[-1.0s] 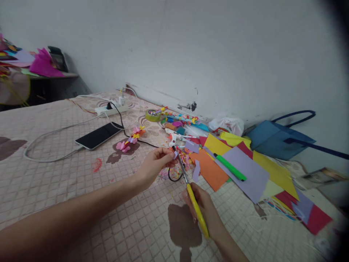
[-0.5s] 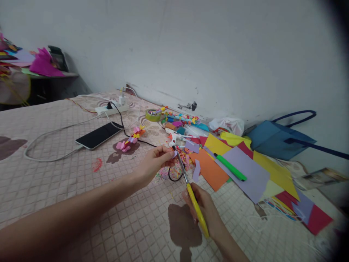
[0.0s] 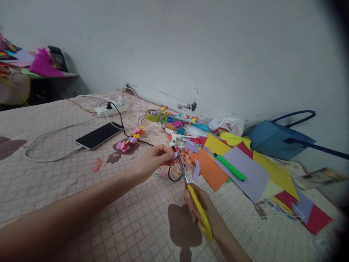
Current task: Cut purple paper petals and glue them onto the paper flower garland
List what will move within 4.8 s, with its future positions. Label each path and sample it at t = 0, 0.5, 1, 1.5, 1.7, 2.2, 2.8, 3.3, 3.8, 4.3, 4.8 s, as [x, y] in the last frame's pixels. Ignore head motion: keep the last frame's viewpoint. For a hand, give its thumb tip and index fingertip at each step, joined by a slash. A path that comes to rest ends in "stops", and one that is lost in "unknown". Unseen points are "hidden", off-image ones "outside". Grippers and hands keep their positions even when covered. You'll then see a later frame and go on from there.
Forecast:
yellow and red handled scissors: [189, 188] [190, 188] [191, 187] [189, 188] [189, 188] [188, 188] [188, 188] [196, 183] [205, 178] [204, 181] [191, 186]
small purple paper piece: [176, 154] [175, 155] [176, 155] [175, 154] [175, 154] [175, 156] [175, 156] [182, 166] [189, 191] [187, 188] [177, 155]
left hand: [177, 154]/[173, 156] [178, 154]/[173, 157] [177, 157]/[177, 156] [177, 156]/[174, 157] [178, 157]/[174, 158] [177, 157]/[175, 159] [177, 157]/[174, 159] [184, 169]/[181, 170] [187, 189]/[190, 193] [189, 188]/[183, 191] [178, 157]/[174, 160]
right hand: [181, 193]/[188, 203] [181, 192]/[187, 200] [181, 191]/[187, 199] [182, 193]/[187, 201] [181, 195]/[187, 201] [180, 196]/[185, 200] [178, 194]/[184, 200] [191, 182]/[188, 194] [192, 187]/[194, 187] [189, 185]/[194, 188] [184, 190]/[188, 200]

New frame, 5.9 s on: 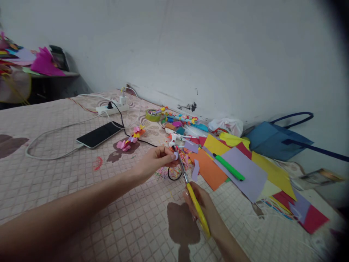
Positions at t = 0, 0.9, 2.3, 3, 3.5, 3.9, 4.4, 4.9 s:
yellow and red handled scissors: [189, 187] [189, 187] [201, 179] [201, 180] [190, 187] stops
small purple paper piece: [176, 155] [175, 154] [181, 187] [184, 181] [177, 157] stops
left hand: [178, 156]/[174, 159] [177, 155]/[173, 157] [185, 186]/[179, 186] [186, 181]/[180, 183] [178, 157]/[173, 159] [177, 156]/[172, 158] stops
right hand: [179, 193]/[187, 199] [180, 192]/[186, 198] [187, 186]/[191, 187] [186, 184]/[191, 186] [182, 191]/[188, 198] [180, 193]/[186, 200] stops

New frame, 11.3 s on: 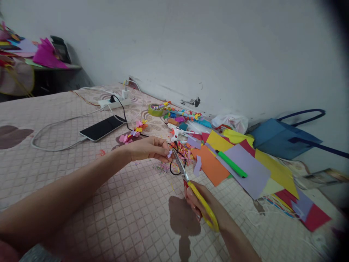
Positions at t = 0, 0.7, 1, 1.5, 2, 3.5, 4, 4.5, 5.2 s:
yellow and red handled scissors: [190, 185] [190, 187] [190, 186] [190, 186] [206, 173] [193, 176] [203, 172] [203, 173] [190, 182]
small purple paper piece: [170, 154] [168, 157] [168, 157] [167, 156] [185, 171] [187, 184] [186, 181] [187, 179] [178, 150]
left hand: [170, 155]/[168, 154] [168, 158]/[166, 157] [169, 158]/[166, 157] [168, 157]/[167, 156] [186, 172]/[181, 173] [189, 183]/[183, 185] [189, 181]/[183, 183] [188, 180]/[183, 181] [178, 151]/[175, 154]
right hand: [185, 190]/[189, 201] [184, 195]/[191, 202] [184, 195]/[191, 200] [184, 191]/[192, 201] [190, 180]/[195, 181] [184, 185]/[191, 181] [189, 181]/[194, 183] [191, 179]/[194, 183] [182, 187]/[187, 195]

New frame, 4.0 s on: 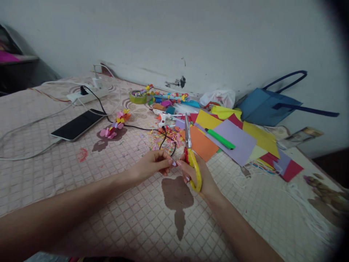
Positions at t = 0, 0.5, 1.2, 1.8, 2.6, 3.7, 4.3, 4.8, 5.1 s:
yellow and red handled scissors: [189, 151] [190, 152] [178, 163] [178, 163] [178, 163] [188, 155] [190, 154] [180, 163] [180, 164]
small purple paper piece: [174, 163] [174, 161] [161, 134] [159, 134] [160, 135] [174, 163] [174, 163] [161, 140] [159, 140]
left hand: [176, 162]/[172, 165] [175, 161]/[170, 163] [161, 135]/[158, 139] [160, 135]/[157, 138] [160, 136]/[158, 139] [175, 167]/[171, 167] [176, 164]/[171, 167] [160, 141]/[158, 144] [159, 141]/[157, 143]
right hand: [176, 162]/[182, 163] [178, 160]/[182, 163] [171, 169]/[176, 175] [170, 171]/[177, 175] [170, 168]/[177, 174] [174, 164]/[181, 163] [176, 161]/[181, 162] [173, 169]/[180, 175] [174, 170]/[179, 177]

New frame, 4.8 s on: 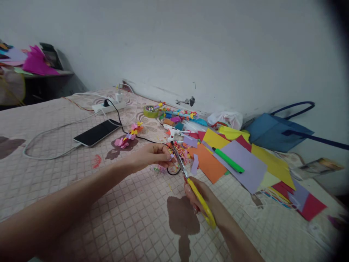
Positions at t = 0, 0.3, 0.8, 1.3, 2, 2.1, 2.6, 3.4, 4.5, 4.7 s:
yellow and red handled scissors: [189, 182] [188, 183] [188, 183] [188, 184] [188, 183] [188, 183] [205, 173] [198, 174] [199, 172] [199, 171]
small purple paper piece: [172, 156] [171, 156] [170, 156] [170, 156] [169, 156] [169, 156] [183, 180] [183, 188] [183, 182] [183, 181]
left hand: [172, 157]/[169, 159] [171, 157]/[169, 159] [170, 159]/[168, 159] [170, 158]/[167, 159] [170, 158]/[167, 158] [169, 158]/[166, 157] [185, 183]/[180, 182] [187, 192]/[180, 183] [185, 182]/[182, 185] [184, 181]/[181, 185]
right hand: [182, 188]/[188, 195] [183, 188]/[187, 197] [182, 191]/[189, 198] [181, 191]/[190, 198] [180, 191]/[188, 197] [181, 192]/[187, 197] [188, 178]/[192, 178] [184, 181]/[190, 181] stops

